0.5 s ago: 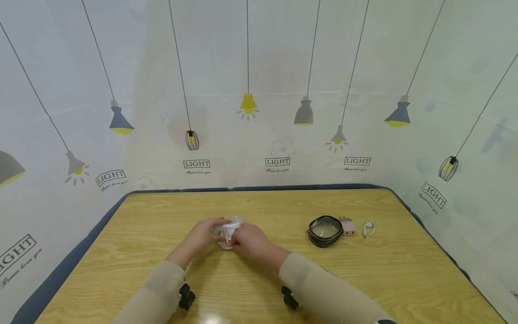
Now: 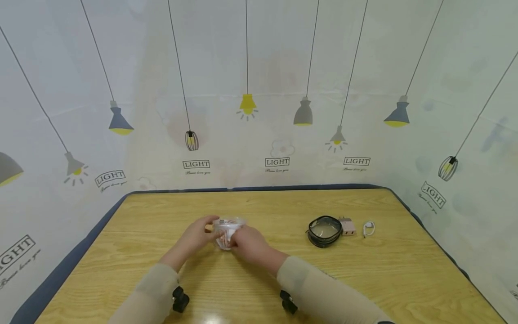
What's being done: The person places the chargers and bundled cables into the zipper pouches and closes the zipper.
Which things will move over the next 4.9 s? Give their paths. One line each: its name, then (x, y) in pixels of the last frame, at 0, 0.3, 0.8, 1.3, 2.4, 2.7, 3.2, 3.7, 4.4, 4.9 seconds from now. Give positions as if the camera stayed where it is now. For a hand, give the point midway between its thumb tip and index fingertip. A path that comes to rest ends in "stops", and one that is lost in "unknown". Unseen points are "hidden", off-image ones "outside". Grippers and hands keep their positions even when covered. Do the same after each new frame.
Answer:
left hand: (223, 221) (214, 225) (217, 231) (220, 232) (218, 231) (216, 229) (218, 235) (217, 232) (225, 230) (227, 232)
right hand: (234, 244) (232, 245) (234, 246) (233, 248) (223, 235) (222, 236) (222, 234) (223, 236) (233, 234) (246, 225)

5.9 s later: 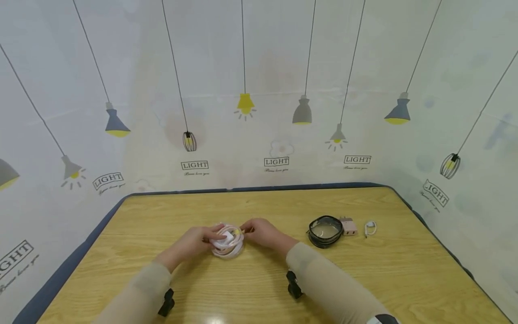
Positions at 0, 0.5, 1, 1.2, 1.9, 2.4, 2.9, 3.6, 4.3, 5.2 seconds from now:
clear zipper pouch with white trim: (227, 241) (225, 246) (220, 249) (219, 251) (218, 254) (217, 253) (220, 253) (225, 249) (228, 247) (237, 247)
right hand: (242, 230) (243, 238) (238, 240) (237, 238) (235, 243) (233, 240) (235, 233) (225, 246) (234, 246) (247, 241)

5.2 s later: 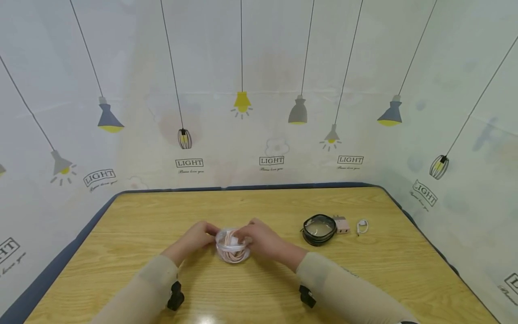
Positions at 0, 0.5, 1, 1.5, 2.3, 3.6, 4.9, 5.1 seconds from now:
left hand: (222, 233) (225, 236) (225, 237) (224, 238) (219, 246) (217, 239) (217, 242) (217, 243)
right hand: (242, 239) (249, 234) (233, 247) (234, 248) (229, 247) (230, 237) stops

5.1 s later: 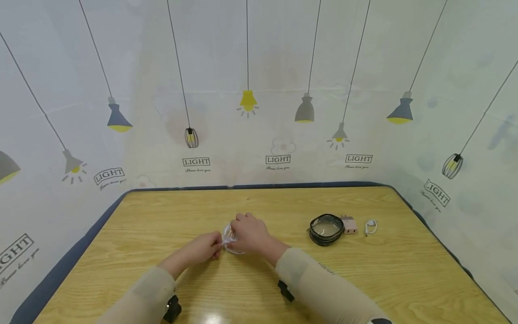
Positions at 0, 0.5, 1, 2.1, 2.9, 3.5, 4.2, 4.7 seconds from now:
left hand: (223, 242) (225, 242) (225, 243) (227, 246) (224, 241) (224, 239) (227, 242) (236, 246)

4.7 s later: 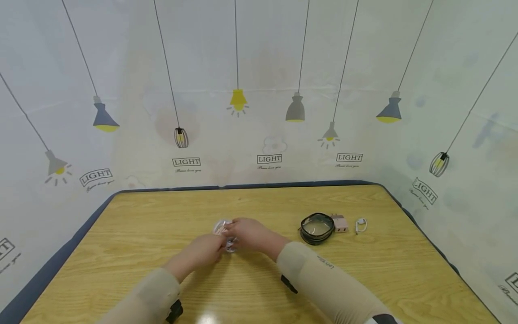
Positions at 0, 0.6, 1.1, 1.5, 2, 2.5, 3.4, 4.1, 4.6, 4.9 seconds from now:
left hand: (226, 246) (223, 244) (215, 240) (214, 241) (213, 239) (211, 237) (212, 238) (213, 243) stops

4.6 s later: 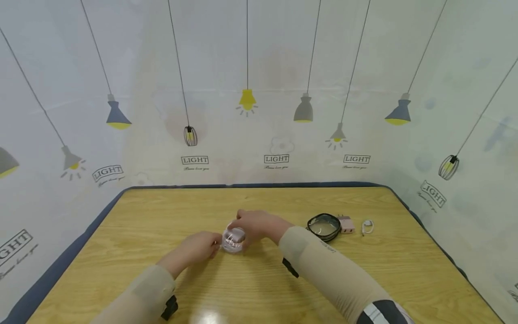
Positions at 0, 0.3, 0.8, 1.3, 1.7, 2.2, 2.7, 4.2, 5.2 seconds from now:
left hand: (221, 243) (221, 241) (220, 240) (222, 243) (221, 242) (219, 240) (217, 242) (229, 249) (225, 226)

